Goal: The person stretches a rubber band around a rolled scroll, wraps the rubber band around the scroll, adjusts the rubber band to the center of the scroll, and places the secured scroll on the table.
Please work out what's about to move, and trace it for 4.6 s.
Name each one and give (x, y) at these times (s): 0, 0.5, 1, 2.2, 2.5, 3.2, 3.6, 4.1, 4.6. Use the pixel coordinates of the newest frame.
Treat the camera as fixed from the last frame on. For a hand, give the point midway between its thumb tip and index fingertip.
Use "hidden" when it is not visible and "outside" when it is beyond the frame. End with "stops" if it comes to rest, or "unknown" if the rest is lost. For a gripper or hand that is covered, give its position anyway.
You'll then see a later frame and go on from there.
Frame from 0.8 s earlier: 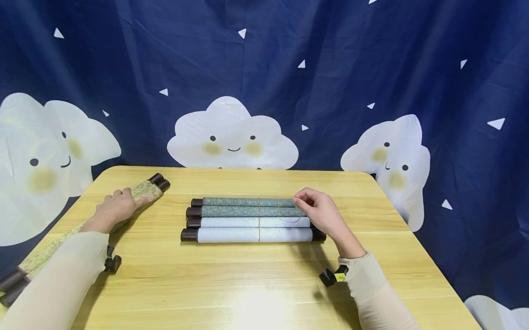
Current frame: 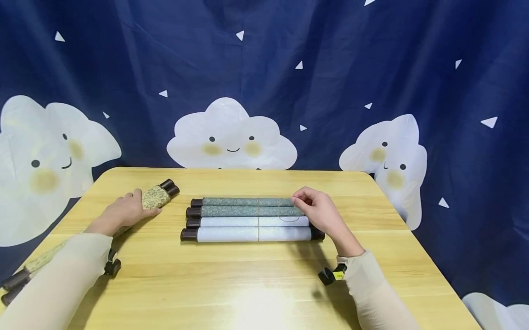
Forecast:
yellow patterned scroll: (102, 234) (106, 231) (118, 227) (184, 236) (198, 235) (195, 227) (194, 230) (199, 238) (215, 235)
thin tan rubber band: (289, 214) (292, 212) (301, 204) (276, 188) (266, 189) (264, 192) (256, 198) (264, 209) (278, 218)
left hand: (146, 202) (151, 202) (171, 194) (242, 216) (254, 216) (247, 206) (246, 207) (260, 217) (266, 228)
right hand: (291, 201) (292, 200) (297, 195) (278, 180) (269, 182) (268, 203) (248, 225) (247, 195) (257, 195)

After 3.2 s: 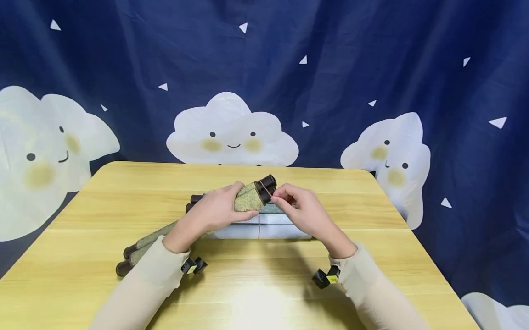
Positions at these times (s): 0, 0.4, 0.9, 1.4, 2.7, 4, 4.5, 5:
yellow patterned scroll: (197, 225) (196, 228) (203, 235) (219, 233) (190, 223) (192, 225) (191, 227) (199, 226)
thin tan rubber band: (266, 190) (258, 196) (266, 207) (280, 216) (254, 202) (256, 205) (259, 196) (264, 198)
left hand: (249, 204) (248, 204) (261, 215) (268, 226) (241, 193) (246, 194) (246, 199) (252, 206)
right hand: (270, 201) (250, 223) (249, 192) (259, 193) (263, 250) (254, 253) (286, 212) (269, 199)

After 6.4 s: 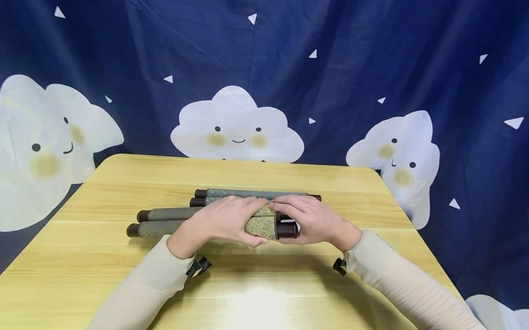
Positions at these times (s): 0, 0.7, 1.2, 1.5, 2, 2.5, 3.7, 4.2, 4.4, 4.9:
yellow patterned scroll: (212, 225) (210, 219) (210, 221) (211, 224) (215, 231) (218, 235) (228, 233) stops
thin tan rubber band: (275, 221) (271, 208) (272, 207) (273, 210) (270, 217) (274, 224) stops
left hand: (266, 223) (262, 213) (263, 210) (265, 211) (269, 218) (275, 226) (277, 221) stops
right hand: (272, 223) (288, 200) (299, 188) (295, 189) (283, 197) (281, 207) (291, 202) stops

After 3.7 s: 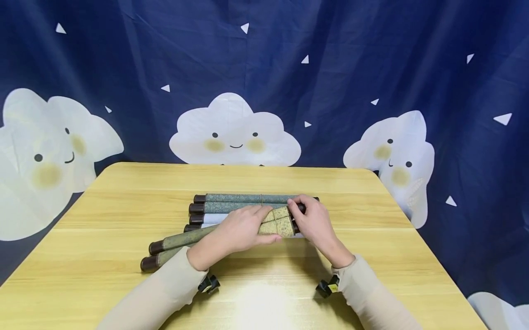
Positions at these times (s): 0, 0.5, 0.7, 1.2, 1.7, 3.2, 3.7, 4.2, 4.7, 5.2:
yellow patterned scroll: (226, 237) (225, 237) (224, 237) (225, 239) (232, 235) (232, 233) (237, 233) (237, 233) (236, 233) (243, 231)
right hand: (287, 204) (283, 204) (282, 205) (285, 204) (293, 201) (293, 203) (297, 200) (297, 200) (296, 201) (302, 198)

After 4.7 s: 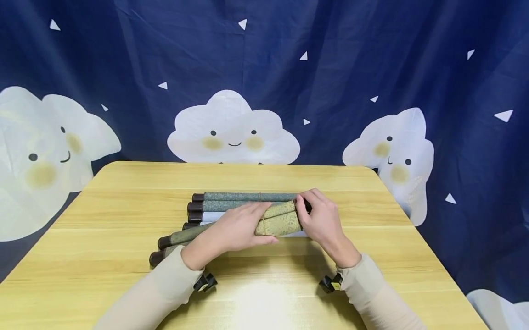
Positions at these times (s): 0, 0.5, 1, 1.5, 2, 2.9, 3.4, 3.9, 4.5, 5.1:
thin tan rubber band: (264, 223) (266, 223) (265, 223) (263, 226) (259, 231) (259, 229) (258, 229) stops
left hand: (273, 221) (268, 222) (269, 223) (272, 225) (262, 231) (261, 230) (263, 228) (260, 228) (263, 228) (256, 230)
right hand: (295, 199) (301, 196) (302, 197) (301, 203) (298, 210) (301, 209) (302, 208) (304, 206) stops

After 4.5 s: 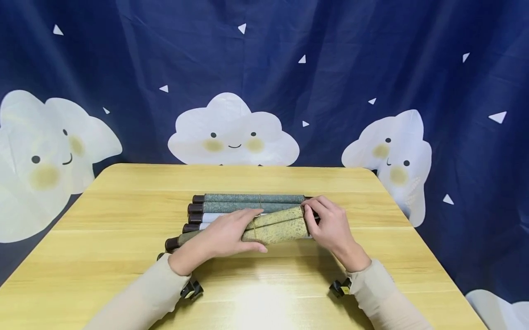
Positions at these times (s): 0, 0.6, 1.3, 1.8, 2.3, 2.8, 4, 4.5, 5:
yellow patterned scroll: (241, 236) (245, 234) (244, 235) (247, 234) (250, 234) (252, 235) (259, 242) (259, 247) (258, 250)
thin tan rubber band: (255, 229) (254, 230) (251, 231) (252, 231) (252, 232) (256, 234) (265, 241) (263, 247) (262, 250)
left hand: (262, 229) (255, 231) (261, 229) (254, 232) (257, 230) (250, 236) (257, 243) (256, 250) (254, 253)
right hand: (304, 207) (307, 205) (307, 205) (311, 203) (313, 202) (316, 206) (313, 239) (312, 247) (310, 251)

